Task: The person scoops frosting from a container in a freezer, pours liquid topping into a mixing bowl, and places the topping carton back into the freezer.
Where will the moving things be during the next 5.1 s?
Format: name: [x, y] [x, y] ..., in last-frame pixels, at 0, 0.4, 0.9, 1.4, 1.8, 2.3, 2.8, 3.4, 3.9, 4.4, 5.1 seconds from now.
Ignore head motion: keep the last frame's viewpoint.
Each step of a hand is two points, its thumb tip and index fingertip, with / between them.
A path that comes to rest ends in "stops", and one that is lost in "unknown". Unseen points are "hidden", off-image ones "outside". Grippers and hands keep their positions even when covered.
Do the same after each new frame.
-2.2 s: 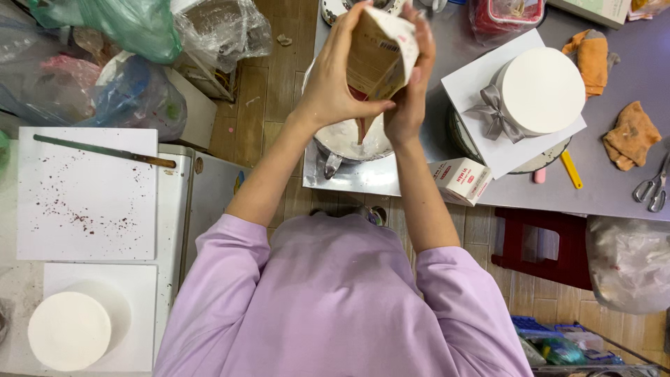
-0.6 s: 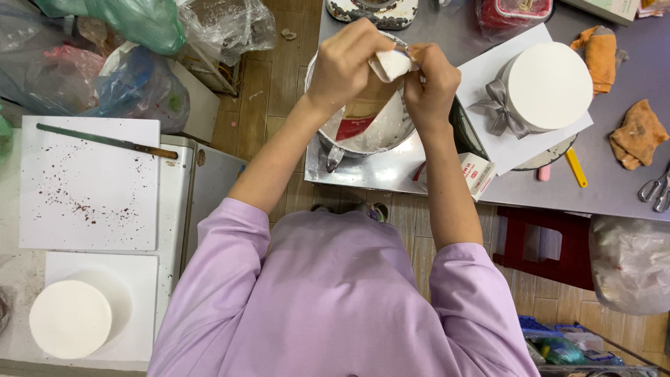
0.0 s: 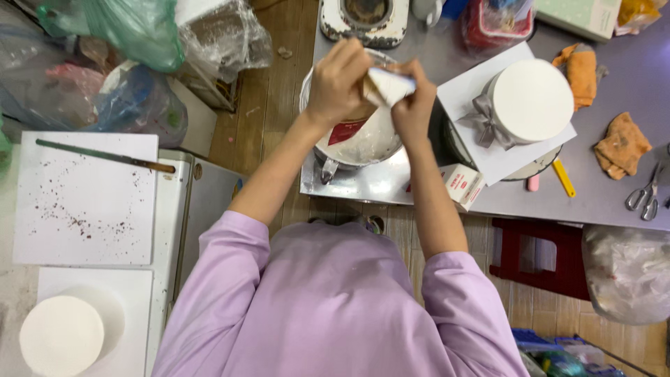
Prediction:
red and gold cream carton: [368, 101] [371, 95] [365, 95] [364, 91] [376, 79] [382, 79] [392, 70] [408, 81] [414, 62] [389, 59] [437, 94]
left hand: [371, 62]/[367, 65] [368, 79]/[366, 74] [349, 68]/[360, 67] [348, 65]/[357, 59] [356, 63]/[365, 59] [349, 67]/[354, 64] [353, 69]/[356, 68] [352, 76]/[353, 72] [351, 79]/[359, 63] [369, 83]/[361, 63] [355, 90]/[364, 85]
right hand: [390, 81]/[391, 71] [391, 88]/[387, 68] [391, 88]/[390, 69] [385, 83]/[385, 66] [386, 76]/[385, 63] [386, 87]/[386, 76] [383, 83]/[384, 77] [376, 88]/[384, 78] [376, 89]/[386, 73] [378, 86]/[395, 62] [451, 124]/[475, 60]

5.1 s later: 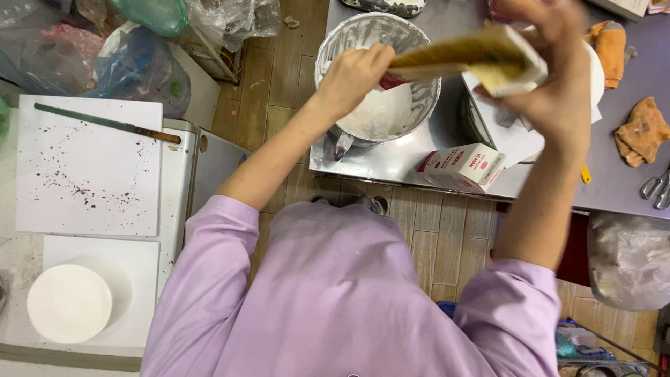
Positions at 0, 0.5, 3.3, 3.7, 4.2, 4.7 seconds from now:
red and gold cream carton: [466, 61] [479, 99] outside outside stops
green plastic trash bag: [4, 117] hidden outside outside outside outside
crumpled clear plastic wrap: hidden hidden outside outside outside [8, 93]
left hand: [371, 59]/[382, 53] [325, 112]/[295, 70] outside outside [7, 129]/outside outside
right hand: [482, 92]/[515, 19] [512, 124]/[530, 103] [25, 88]/[12, 65] outside outside [6, 102]/outside

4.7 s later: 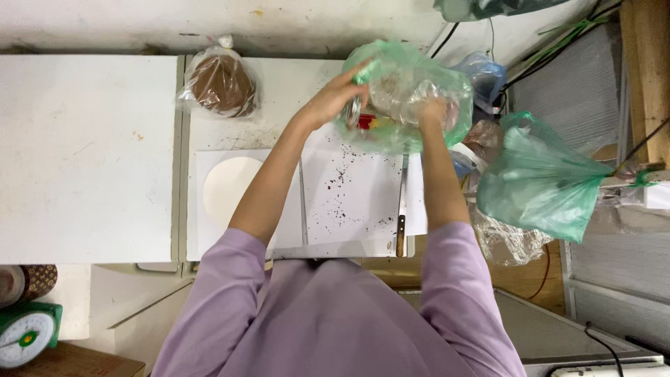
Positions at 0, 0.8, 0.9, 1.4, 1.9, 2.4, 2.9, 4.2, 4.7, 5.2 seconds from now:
green plastic trash bag: [403, 99] [395, 80] stops
crumpled clear plastic wrap: [406, 94] [434, 91] [434, 91] hidden hidden hidden hidden hidden hidden hidden
left hand: [361, 85]/[366, 57] [369, 101]/[337, 74] [399, 150]/[377, 129] outside outside outside outside outside outside outside
right hand: [394, 87]/[406, 65] [474, 239]/[483, 223] [477, 296]/[479, 283] outside outside outside outside outside outside outside

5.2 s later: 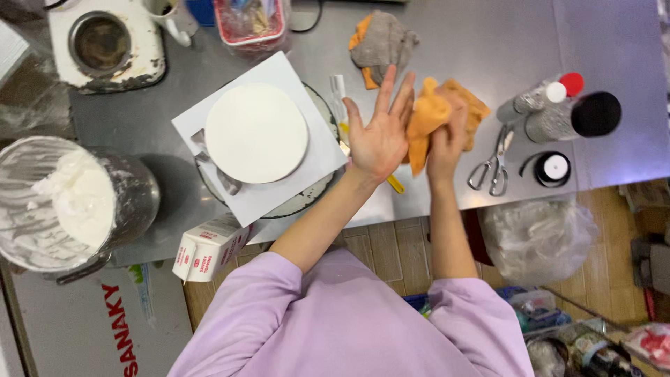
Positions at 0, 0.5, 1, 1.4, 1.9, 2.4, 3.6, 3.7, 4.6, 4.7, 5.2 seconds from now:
white Rich's savory topping carton: [209, 249] [209, 249] [209, 249] [209, 249] [209, 249] [209, 249] [191, 268] [187, 264] [187, 265] [186, 263] [179, 263]
bright orange cloth: [426, 120] [459, 199] [422, 150] [428, 149] [454, 171] [405, 70] stops
left hand: [342, 100]/[392, 69] [399, 119]/[443, 94] [423, 140]/[438, 120] [421, 140]/[443, 139] [423, 188]/[457, 154] [282, 284]/[287, 264] [189, 282]/[175, 256] [184, 279]/[170, 252] [189, 276]/[174, 254] [187, 271]/[171, 255] [171, 266]/[166, 251]
right hand: [438, 125]/[437, 96] [462, 208]/[459, 191] [457, 184]/[467, 151] [475, 206]/[514, 163] [444, 202]/[471, 183] [428, 80]/[434, 65] [202, 286]/[191, 248] [197, 280]/[192, 245] [201, 278]/[190, 244] [202, 272]/[194, 243] [190, 271]/[198, 257]

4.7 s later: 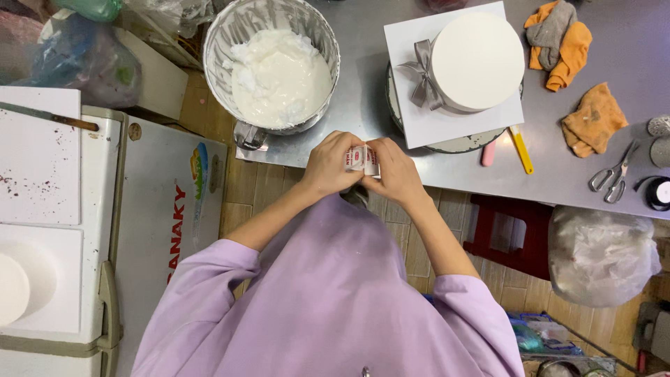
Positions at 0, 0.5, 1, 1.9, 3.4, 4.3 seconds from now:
white Rich's savory topping carton: [361, 160] [357, 157] [357, 155] [357, 160] [358, 158] [370, 145]
left hand: [361, 167]/[358, 146] [349, 158]/[351, 141] [357, 131]/[354, 134] [354, 164]/[354, 147] [359, 178]/[346, 135] [379, 165]/[361, 127]
right hand: [365, 174]/[370, 145] [362, 168]/[376, 157] [367, 164]/[374, 164] [359, 162]/[351, 145] [466, 180]/[486, 131] [526, 189]/[589, 122]

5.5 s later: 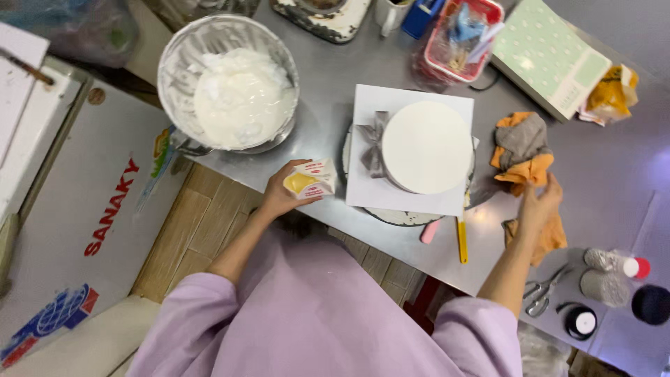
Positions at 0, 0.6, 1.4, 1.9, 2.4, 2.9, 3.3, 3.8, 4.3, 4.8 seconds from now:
white Rich's savory topping carton: [311, 180] [298, 238] [308, 172] [314, 149] [305, 159] [281, 161] [253, 184] [231, 229] [248, 233] [284, 194]
bright orange cloth: [528, 173] [499, 164] stops
left hand: [319, 199]/[307, 162] [272, 236]/[271, 193] [178, 186]/[172, 141] [175, 181]/[164, 144] [174, 170]/[165, 137] [171, 163]/[162, 132] [153, 158]/[146, 135] [177, 223]/[189, 183] [205, 228]/[217, 203] [223, 213]/[239, 195]
right hand: [536, 173]/[546, 168] [289, 214]/[316, 177] [303, 213]/[344, 175] [313, 192]/[351, 148] [290, 191]/[331, 157] [266, 198]/[275, 165] [235, 174]/[269, 147] [244, 210]/[255, 201] [257, 226]/[283, 208] [279, 228]/[315, 194]

